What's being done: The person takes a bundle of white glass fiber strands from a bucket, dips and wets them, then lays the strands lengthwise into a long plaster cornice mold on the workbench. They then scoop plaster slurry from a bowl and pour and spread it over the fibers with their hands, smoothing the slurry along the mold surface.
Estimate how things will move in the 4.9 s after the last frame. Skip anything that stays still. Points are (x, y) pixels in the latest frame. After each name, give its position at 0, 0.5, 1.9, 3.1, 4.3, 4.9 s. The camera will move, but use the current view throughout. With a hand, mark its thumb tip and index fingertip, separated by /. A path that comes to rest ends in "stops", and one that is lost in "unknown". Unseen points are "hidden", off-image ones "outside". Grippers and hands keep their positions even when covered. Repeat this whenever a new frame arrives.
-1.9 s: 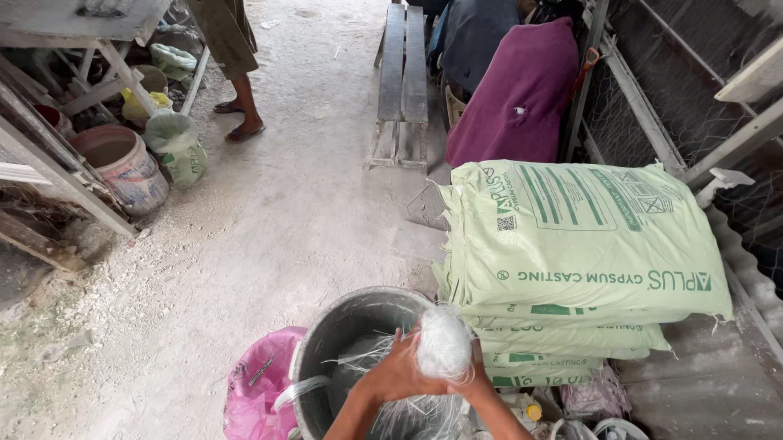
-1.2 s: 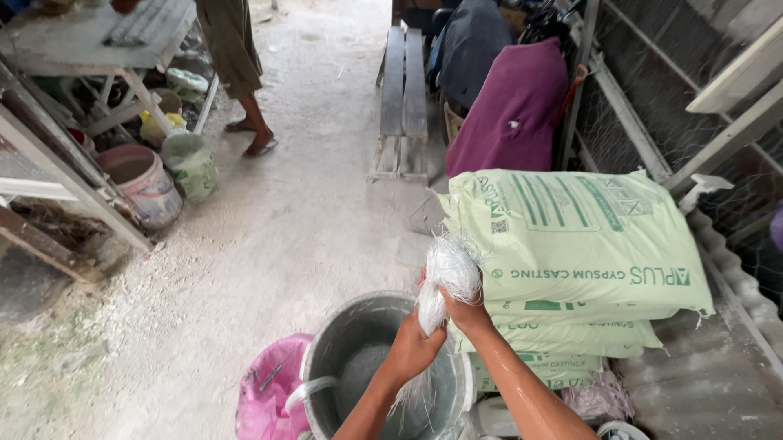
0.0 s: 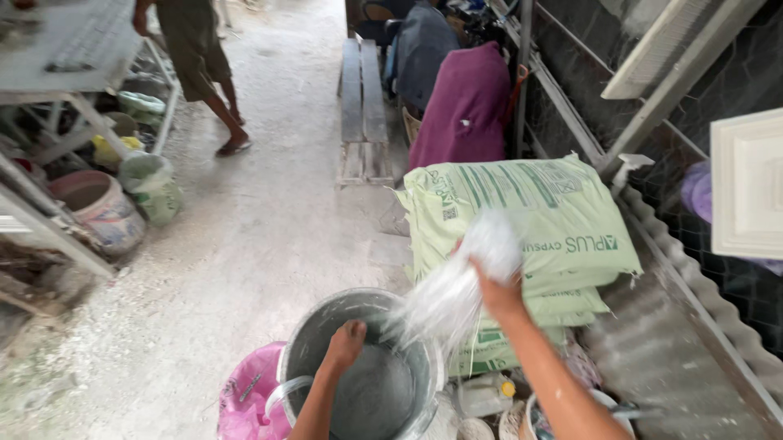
bundle of white glass fiber strands: (471, 271) (422, 382) outside hidden hidden hidden
left hand: (365, 315)/(359, 319) outside/(418, 380) outside outside outside outside
right hand: (470, 261)/(492, 231) (409, 383)/(399, 368) outside unknown

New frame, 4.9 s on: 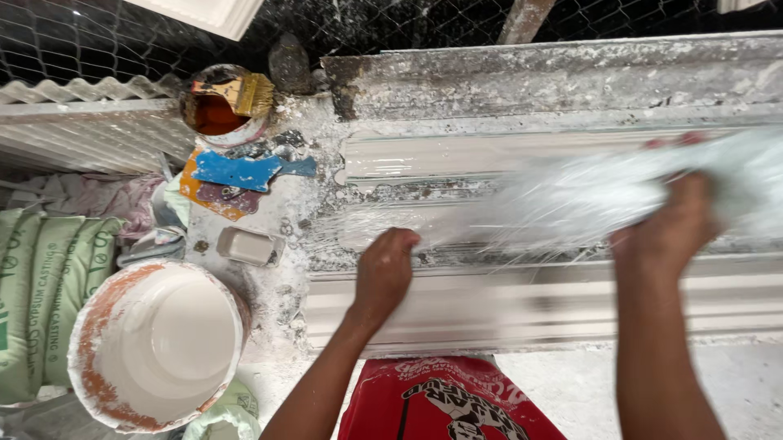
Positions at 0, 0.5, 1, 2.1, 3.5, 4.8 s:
bundle of white glass fiber strands: (655, 189) (585, 215) (654, 205) outside outside outside
left hand: (410, 238)/(414, 240) (452, 248)/(457, 244) (502, 229)/(489, 220) (499, 216)/(481, 200) (697, 210)/(677, 201) (757, 227)/(752, 227)
right hand: (683, 173)/(698, 153) (591, 194)/(593, 176) (673, 190)/(667, 173) outside outside outside

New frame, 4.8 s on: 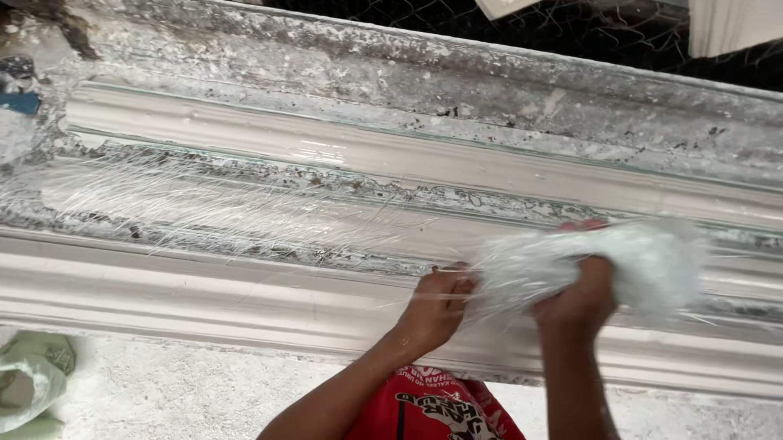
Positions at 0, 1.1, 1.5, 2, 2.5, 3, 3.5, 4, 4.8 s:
bundle of white glass fiber strands: (593, 259) (677, 260) (781, 224) (780, 242) (726, 288) outside outside outside outside
left hand: (463, 277)/(469, 276) (523, 269)/(509, 253) (480, 261)/(474, 256) (531, 269)/(537, 270) (609, 299)/(598, 282) (573, 278)/(562, 257) (562, 271)/(549, 253) (575, 281)/(563, 263) (654, 284)/(639, 260)
right hand: (576, 244)/(585, 250) (689, 250)/(684, 230) outside outside (732, 271)/(742, 250) outside outside outside outside

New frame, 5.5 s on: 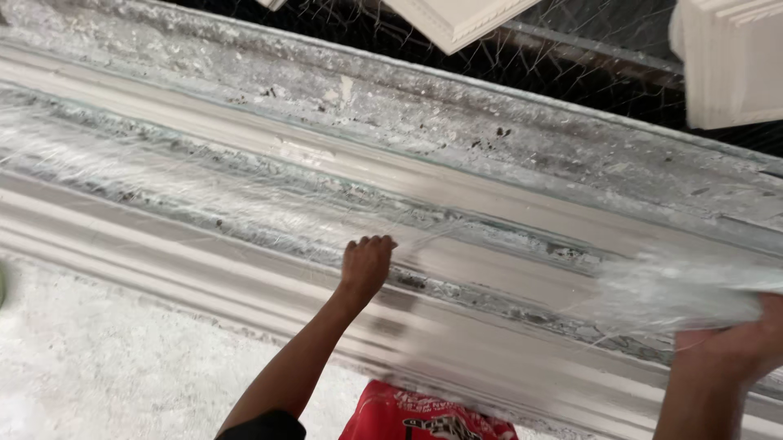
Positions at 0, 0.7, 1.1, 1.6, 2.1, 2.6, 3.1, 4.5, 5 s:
bundle of white glass fiber strands: (697, 287) (667, 307) (635, 325) outside outside outside outside outside outside
left hand: (391, 245)/(389, 244) (482, 294)/(480, 296) (490, 296)/(486, 276) (477, 281)/(466, 259) (480, 278)/(469, 268) (535, 304)/(526, 289) (618, 335)/(620, 339) (699, 365)/(682, 365) (661, 315)/(645, 308)
right hand: (764, 286)/(767, 258) (691, 293)/(696, 273) (664, 314)/(658, 308) (758, 332)/(761, 323) outside outside outside outside outside

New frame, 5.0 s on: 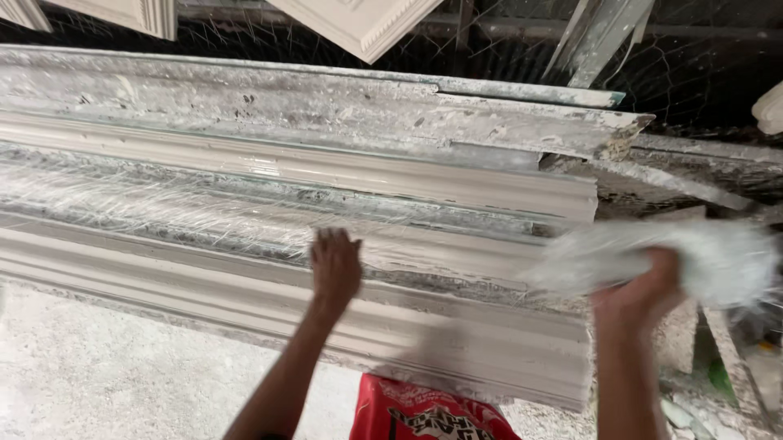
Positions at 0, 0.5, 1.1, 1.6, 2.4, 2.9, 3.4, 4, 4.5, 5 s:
bundle of white glass fiber strands: (655, 254) (704, 240) (736, 249) outside outside outside outside outside (728, 264) (468, 246)
left hand: (372, 238)/(363, 234) (401, 249)/(393, 240) (431, 254)/(423, 243) (462, 263)/(464, 263) (542, 270)/(531, 249) (520, 264)/(505, 252) (559, 271)/(551, 272) (493, 253)/(490, 246) (364, 236)/(363, 237) (279, 280)/(272, 259)
right hand: (637, 245)/(634, 249) (725, 243)/(710, 232) (769, 253)/(742, 234) outside (779, 314)/(776, 300) outside outside outside (752, 265)/(748, 242) (457, 228)/(458, 215)

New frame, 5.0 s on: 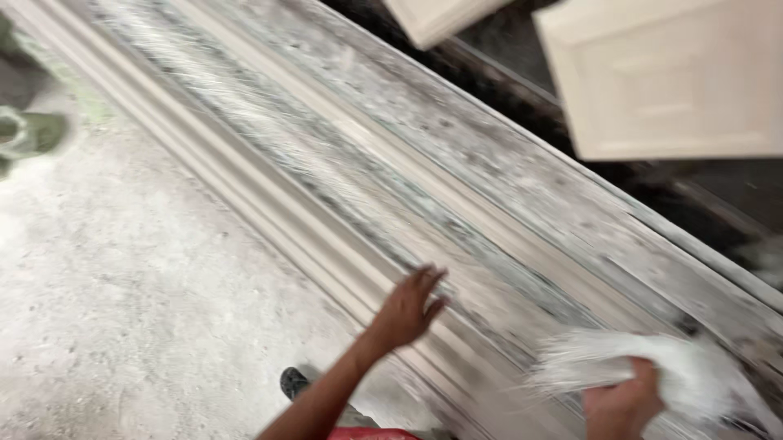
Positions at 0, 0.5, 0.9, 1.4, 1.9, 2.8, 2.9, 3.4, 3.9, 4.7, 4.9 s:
bundle of white glass fiber strands: (636, 364) (255, 235) (187, 158) (184, 51) outside (236, 0) (226, 6) (239, 11) outside outside (287, 1)
left hand: (442, 295)/(439, 271) (141, 241)/(168, 228) (138, 187)/(155, 196) (115, 45)/(121, 53) outside outside outside outside outside/(160, 4) outside/(177, 11) (184, 3)/(187, 9)
right hand: (639, 344)/(630, 330) (252, 217)/(254, 213) (179, 151)/(181, 152) (198, 54)/(199, 56) outside outside (230, 2)/(228, 2) (240, 1)/(248, 9) outside outside outside/(293, 1)

